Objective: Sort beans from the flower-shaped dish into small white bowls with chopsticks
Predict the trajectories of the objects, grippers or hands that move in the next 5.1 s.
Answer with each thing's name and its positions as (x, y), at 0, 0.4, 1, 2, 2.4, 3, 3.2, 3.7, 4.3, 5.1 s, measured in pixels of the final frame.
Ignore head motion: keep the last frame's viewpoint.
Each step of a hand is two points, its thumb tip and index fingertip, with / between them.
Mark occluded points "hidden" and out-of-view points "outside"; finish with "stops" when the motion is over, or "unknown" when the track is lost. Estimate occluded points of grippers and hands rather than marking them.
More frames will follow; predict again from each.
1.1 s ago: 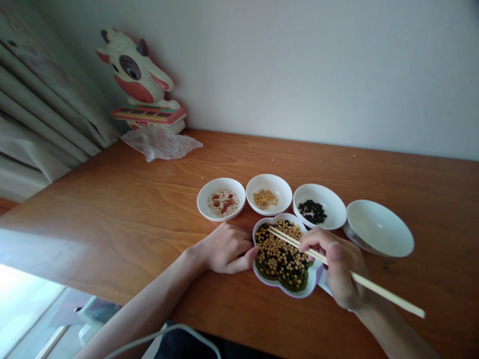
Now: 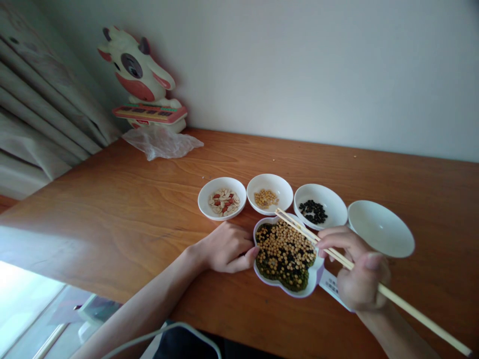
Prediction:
pair of wooden chopsticks: (372, 282) (363, 274) (368, 285) (351, 280) (369, 282) (368, 288) (363, 287) (361, 281) (369, 287) (365, 278)
right hand: (373, 257)/(318, 252) (356, 247)/(314, 246) (358, 256)/(314, 256) (329, 256)/(303, 263) (364, 259)/(316, 253) (355, 258)/(313, 259) (343, 258)/(310, 265) (355, 260)/(311, 264) (371, 264)/(314, 263) (366, 254)/(313, 248)

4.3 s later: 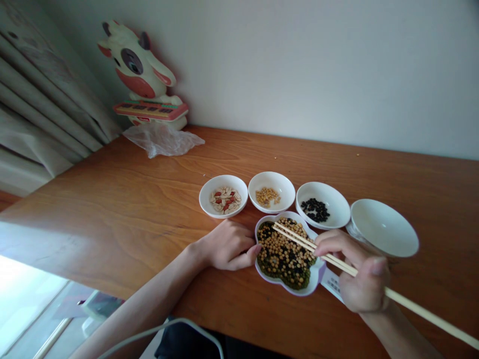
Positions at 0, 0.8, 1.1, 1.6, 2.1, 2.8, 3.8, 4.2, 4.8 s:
pair of wooden chopsticks: (374, 286) (369, 278) (371, 284) (349, 279) (342, 275) (344, 273) (355, 279) (347, 274) (368, 286)
right hand: (377, 263)/(317, 262) (371, 253)/(316, 246) (363, 259)/(316, 251) (327, 260)/(301, 261) (313, 252)/(300, 258) (318, 250)/(303, 257) (344, 259)/(307, 259) (324, 250)/(304, 256) (345, 257)/(311, 256)

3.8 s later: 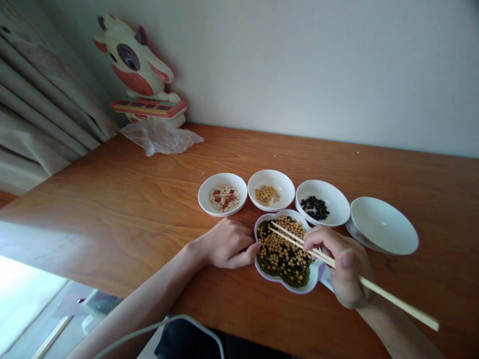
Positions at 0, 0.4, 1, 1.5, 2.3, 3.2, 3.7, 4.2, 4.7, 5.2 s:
pair of wooden chopsticks: (355, 276) (347, 271) (368, 284) (365, 273) (361, 274) (359, 272) (349, 285) (339, 282) (335, 276) (334, 276)
right hand: (344, 257)/(307, 257) (324, 248)/(303, 254) (344, 255)/(311, 254) (349, 242)/(316, 243) (342, 244)/(313, 244) (337, 245)/(310, 240) (317, 266)/(297, 263) (312, 267)/(291, 260) (304, 257)/(289, 256) (303, 255)/(291, 257)

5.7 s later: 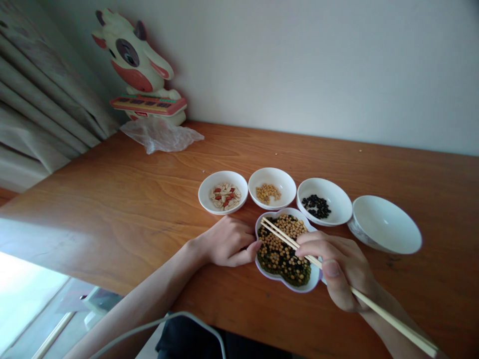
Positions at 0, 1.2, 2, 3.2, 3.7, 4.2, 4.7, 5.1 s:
pair of wooden chopsticks: (349, 286) (357, 275) (353, 256) (387, 265) (380, 265) (362, 253) (363, 252) (377, 264)
right hand: (318, 263)/(299, 257) (334, 243)/(309, 238) (323, 228)/(312, 234) (362, 232)/(332, 240) (364, 238)/(325, 247) (351, 231)/(318, 241) (348, 230)/(318, 240) (363, 239)/(322, 244)

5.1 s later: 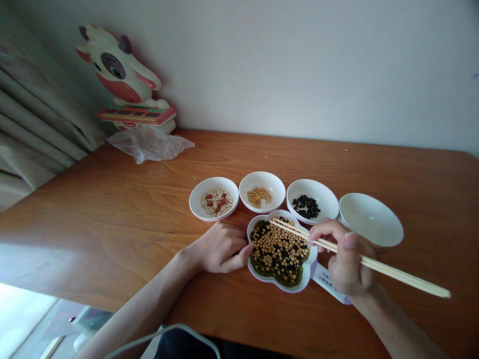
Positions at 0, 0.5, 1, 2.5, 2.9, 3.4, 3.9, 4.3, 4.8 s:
pair of wooden chopsticks: (358, 258) (364, 264) (356, 263) (345, 259) (346, 257) (349, 260) (342, 255) (343, 258) (345, 260)
right hand: (345, 235)/(310, 243) (357, 245)/(314, 239) (342, 239)/(309, 237) (323, 234)/(303, 243) (321, 232)/(302, 242) (337, 239)/(303, 244) (323, 234)/(301, 244) (324, 238)/(300, 246) (329, 239)/(303, 249)

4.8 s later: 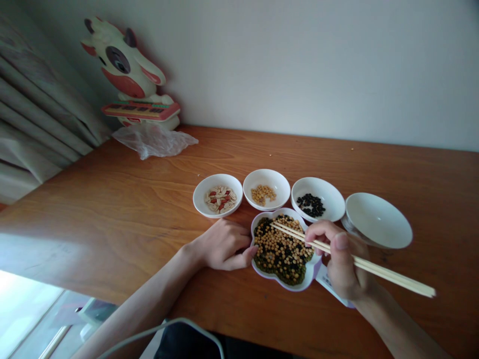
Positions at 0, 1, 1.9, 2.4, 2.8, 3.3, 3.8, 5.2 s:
pair of wooden chopsticks: (353, 260) (353, 260) (360, 264) (364, 267) (357, 269) (350, 259) (348, 260) (344, 269)
right hand: (337, 239)/(308, 248) (337, 240)/(308, 249) (345, 241)/(311, 250) (345, 241)/(312, 249) (333, 245)/(308, 252) (337, 243)/(307, 252) (333, 242)/(304, 250) (315, 245)/(301, 252)

